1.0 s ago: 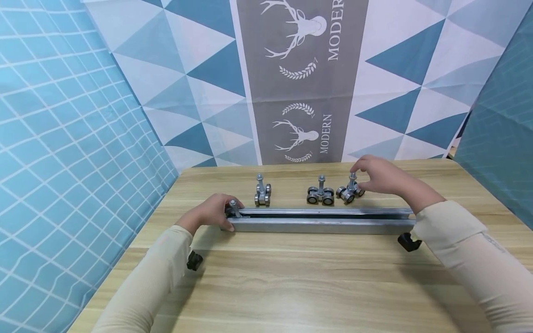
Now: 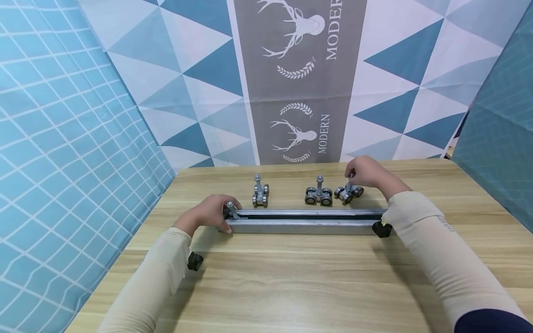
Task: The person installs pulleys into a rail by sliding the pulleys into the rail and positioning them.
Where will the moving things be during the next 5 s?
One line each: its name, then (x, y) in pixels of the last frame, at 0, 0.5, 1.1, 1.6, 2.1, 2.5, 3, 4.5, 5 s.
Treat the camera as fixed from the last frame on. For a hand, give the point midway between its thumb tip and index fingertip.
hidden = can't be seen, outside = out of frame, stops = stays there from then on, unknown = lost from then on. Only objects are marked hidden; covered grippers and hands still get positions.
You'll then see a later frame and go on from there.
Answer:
four-wheeled metal pulley with bolt: (349, 191) (349, 192) (357, 192) (372, 188) (395, 189) (413, 193) (437, 197) (436, 220) (429, 221)
right hand: (345, 180) (346, 181) (353, 180) (369, 176) (395, 174) (416, 178) (441, 181) (434, 206) (426, 207)

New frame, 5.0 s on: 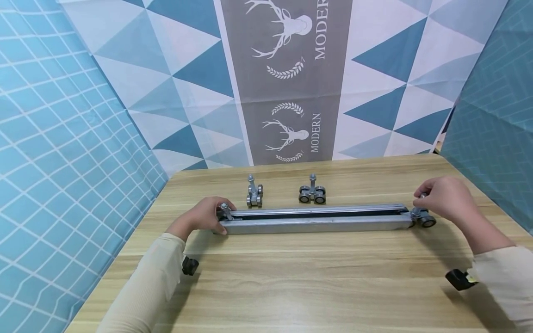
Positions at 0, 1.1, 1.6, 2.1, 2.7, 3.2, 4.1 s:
four-wheeled metal pulley with bolt: (419, 215) (405, 215) (401, 214) (393, 213) (387, 213) (382, 212) (373, 213)
right hand: (416, 202) (400, 204) (396, 205) (390, 205) (385, 205) (380, 206) (370, 207)

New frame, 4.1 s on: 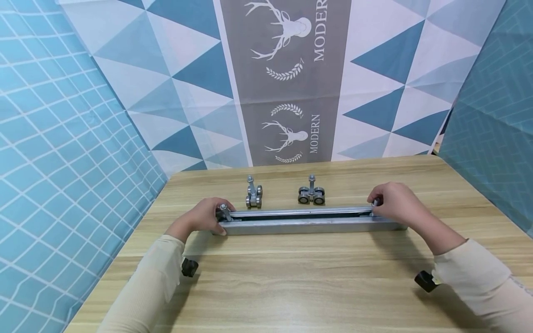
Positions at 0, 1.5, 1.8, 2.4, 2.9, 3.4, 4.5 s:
four-wheeled metal pulley with bolt: (372, 214) (357, 214) (354, 214) (349, 214) (343, 215) (337, 215) (325, 215)
right hand: (369, 207) (354, 208) (352, 208) (345, 208) (340, 208) (332, 208) (321, 209)

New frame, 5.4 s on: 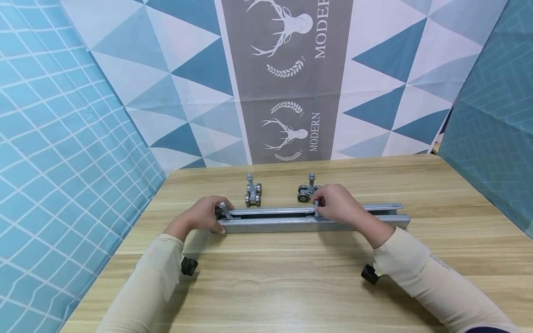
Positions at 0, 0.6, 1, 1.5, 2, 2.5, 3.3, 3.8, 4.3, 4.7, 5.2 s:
four-wheeled metal pulley with bolt: (316, 213) (309, 214) (307, 214) (308, 214) (303, 214) (297, 214) (290, 214) (285, 214) (281, 215) stops
right hand: (310, 209) (302, 209) (301, 208) (303, 208) (297, 208) (291, 208) (284, 208) (278, 208) (275, 208) stops

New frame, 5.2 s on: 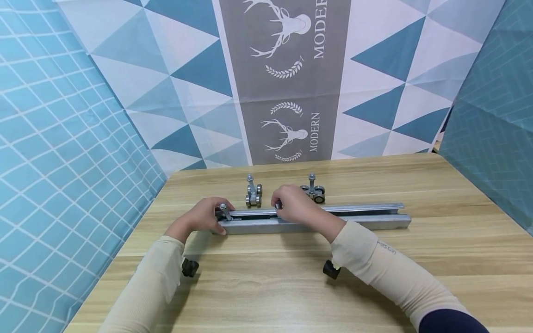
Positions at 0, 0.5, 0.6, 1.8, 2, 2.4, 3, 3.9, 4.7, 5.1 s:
four-wheeled metal pulley with bolt: (311, 191) (311, 191) (311, 191) (311, 191) (311, 191) (310, 192) (313, 190) (340, 186) (375, 187) (396, 193)
right hand: (271, 209) (269, 209) (269, 209) (300, 185) (305, 182) (305, 180) (313, 180) (339, 174) (376, 175) (399, 179)

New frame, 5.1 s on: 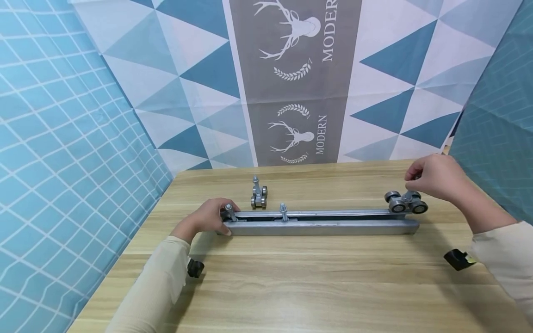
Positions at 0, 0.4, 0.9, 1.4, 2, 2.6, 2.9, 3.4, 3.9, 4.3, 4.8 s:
four-wheeled metal pulley with bolt: (407, 199) (430, 202) (438, 212) (431, 219) (421, 219) (412, 217) (408, 218) (400, 216) (391, 217) (388, 216) (380, 216)
right hand: (407, 183) (431, 186) (440, 200) (428, 206) (419, 208) (409, 209) (406, 209) (398, 209) (389, 209) (385, 210) (377, 210)

